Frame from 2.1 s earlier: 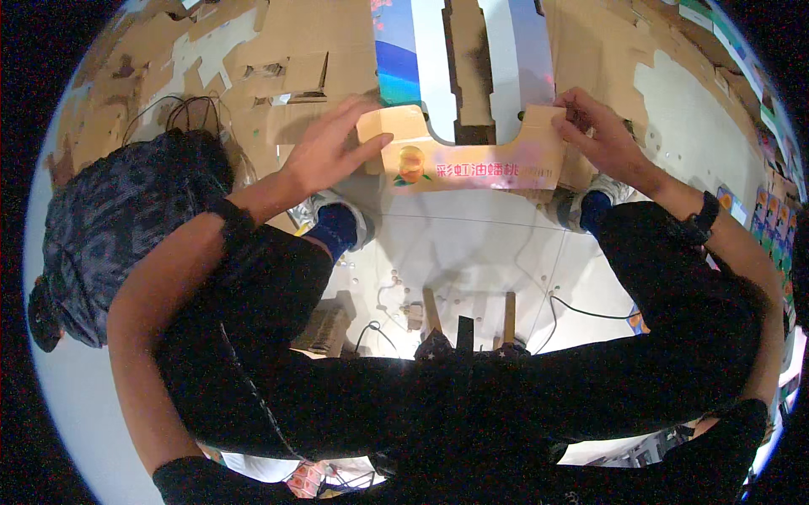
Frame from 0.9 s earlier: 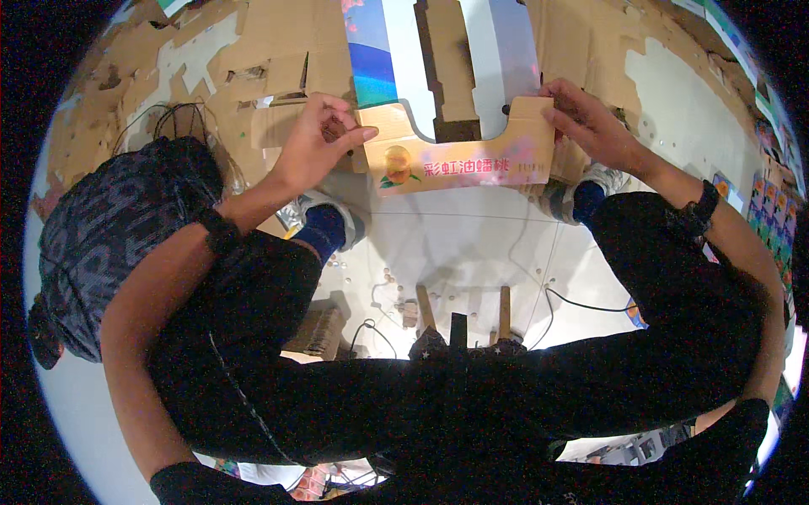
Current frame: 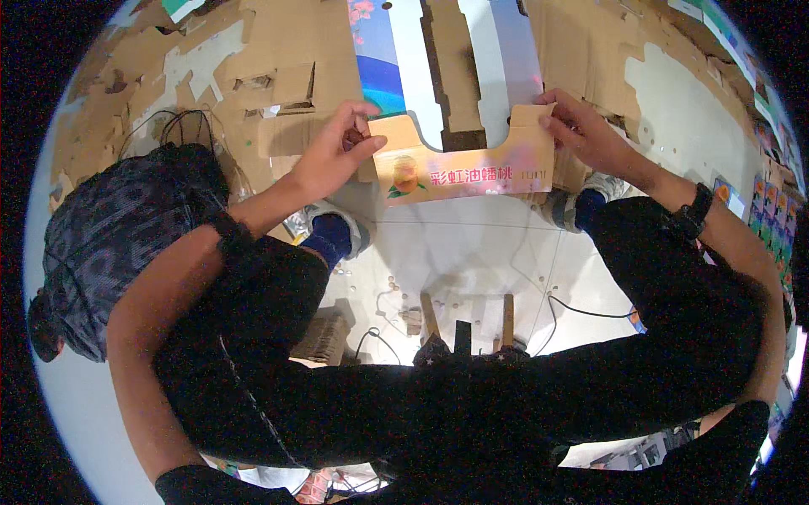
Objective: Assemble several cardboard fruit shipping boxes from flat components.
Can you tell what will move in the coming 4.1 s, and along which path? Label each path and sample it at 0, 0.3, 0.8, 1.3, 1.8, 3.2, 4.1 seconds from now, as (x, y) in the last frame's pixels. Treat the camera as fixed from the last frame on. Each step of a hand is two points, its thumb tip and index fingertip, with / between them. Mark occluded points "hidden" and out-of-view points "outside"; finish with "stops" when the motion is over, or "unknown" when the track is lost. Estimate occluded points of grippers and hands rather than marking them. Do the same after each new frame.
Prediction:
printed cardboard peach box: (455, 83) (454, 79) (425, 121) (426, 134) (343, 58) (448, 107) (447, 95)
left hand: (381, 143)/(377, 119) (388, 138)/(380, 124) (431, 231)/(431, 224) (355, 77)/(371, 21) outside (367, 123)/(375, 114) (399, 187)/(433, 142)
right hand: (543, 120)/(537, 106) (537, 124)/(538, 104) (558, 108)/(547, 65) (584, 108)/(554, 44) unknown

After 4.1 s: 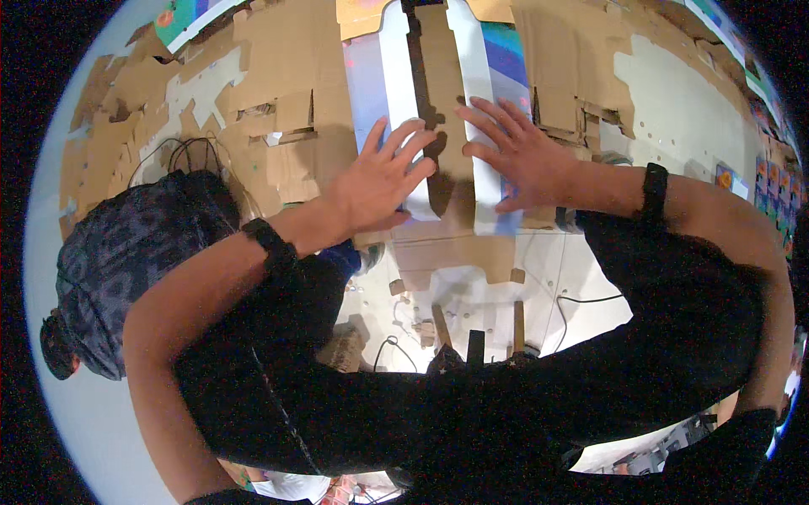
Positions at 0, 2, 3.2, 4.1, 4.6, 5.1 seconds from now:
printed cardboard peach box: (439, 114) (445, 74) (443, 66) (440, 66) hidden hidden
left hand: (401, 205)/(430, 161) (371, 182)/(360, 180) (412, 148)/(390, 142) (375, 153)/(348, 78) (258, 29)/outside outside
right hand: (503, 193)/(466, 145) (564, 146)/(560, 119) (512, 133)/(533, 116) (527, 127)/(529, 56) unknown

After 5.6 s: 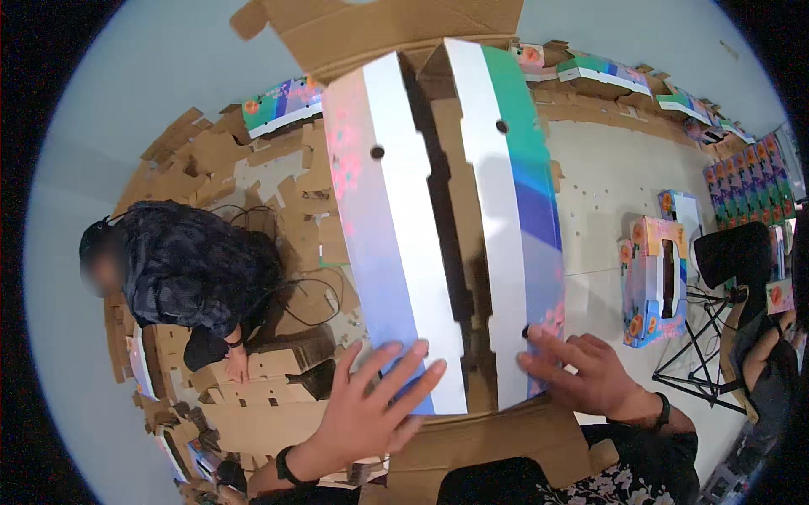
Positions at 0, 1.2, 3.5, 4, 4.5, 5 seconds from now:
printed cardboard peach box: (449, 234) (453, 245) (452, 267) (450, 284) (454, 289) (461, 280)
left hand: (411, 416)/(432, 372) (501, 398)/(515, 348) (390, 219)/(370, 168) (366, 273)/(318, 213) (315, 308)/(293, 257) (318, 305)/(296, 257)
right hand: (556, 377)/(525, 355) (423, 101)/(449, 83) (519, 150)/(521, 105) (575, 279)/(566, 176) (575, 241)/(573, 198) (589, 247)/(586, 206)

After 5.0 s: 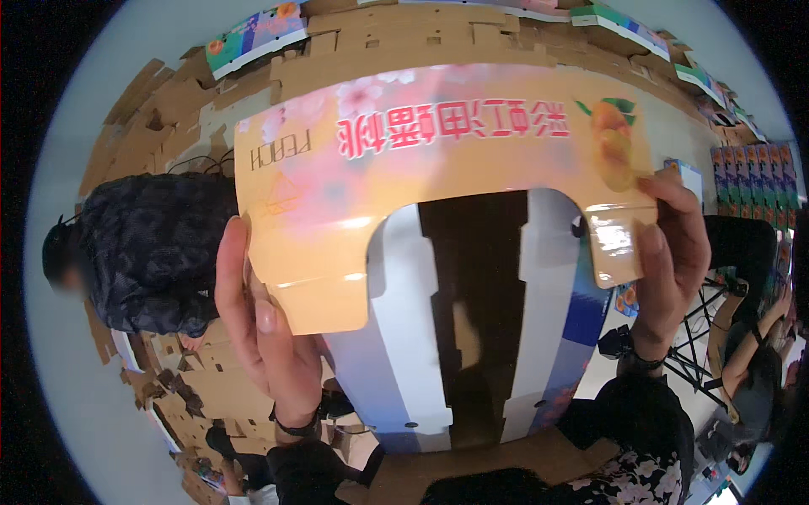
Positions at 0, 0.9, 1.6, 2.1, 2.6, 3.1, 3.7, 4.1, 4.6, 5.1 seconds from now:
printed cardboard peach box: (468, 271) (463, 271) (450, 278) (448, 281) (464, 285) (554, 255) (674, 226) (676, 248) (682, 255) (682, 255)
printed cardboard peach box: (415, 86) (415, 86) (415, 86) (415, 86) (415, 86) (415, 86) (415, 86) (415, 86) (415, 86) (397, 90)
left hand: (257, 303)/(230, 229) (293, 284)/(279, 233) (378, 466)/(334, 386) (383, 470)/(311, 369) (359, 402)/(319, 338) (456, 377)/(355, 285) (388, 308)/(390, 296) (377, 294)/(380, 296) (378, 298)/(392, 301) (385, 305)/(395, 312)
right hand: (641, 234)/(641, 176) (618, 237)/(627, 194) (583, 452)/(569, 395) (567, 415)/(589, 360) (571, 379)/(591, 323) (632, 369)/(689, 327) (670, 259)/(674, 258) (680, 278)/(689, 279) (504, 180)/(513, 166) (519, 189)/(523, 185)

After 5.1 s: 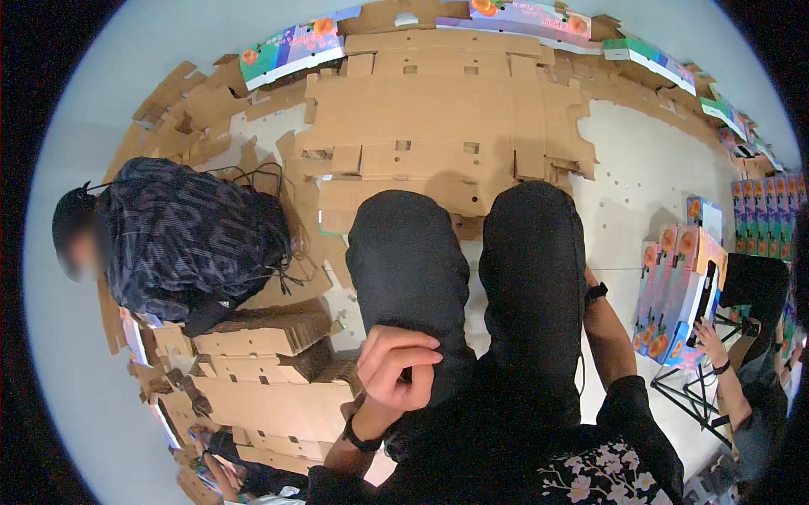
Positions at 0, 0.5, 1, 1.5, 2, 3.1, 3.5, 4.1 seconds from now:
printed cardboard peach box: (440, 126) (425, 103) (443, 201) (519, 269) (543, 303) (564, 374) (582, 386) (563, 380)
left hand: (421, 347)/(431, 356) (423, 344)/(434, 349) (529, 280)/(518, 201) (470, 341)/(455, 323) (394, 431)/(373, 412) (342, 462)/(302, 392) (420, 489)/(360, 412) (445, 458)/(471, 438)
right hand: (546, 227)/(551, 222) (589, 135)/(575, 137) (365, 456)/(357, 440) (586, 349)/(593, 321) (646, 378)/(653, 361) (658, 423)/(662, 390) (603, 480)/(658, 405) (600, 431)/(592, 414)

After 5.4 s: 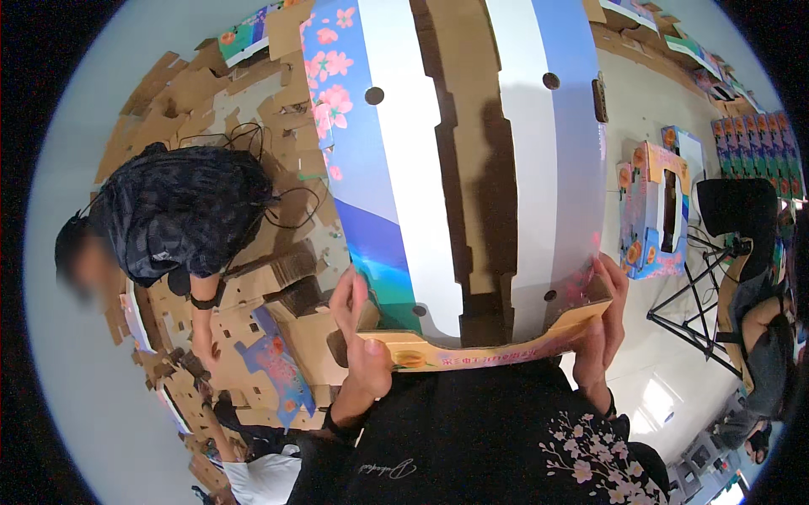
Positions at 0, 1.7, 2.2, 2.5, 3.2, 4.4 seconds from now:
printed cardboard peach box: (465, 177) (436, 222) (191, 125) (380, 92) (396, 107) (420, 130)
left hand: (370, 337)/(356, 271) (292, 338)/(274, 193) (80, 227)/(115, 172) (263, 162)/(294, 139) (395, 290)/(380, 203) (374, 329)/(310, 285)

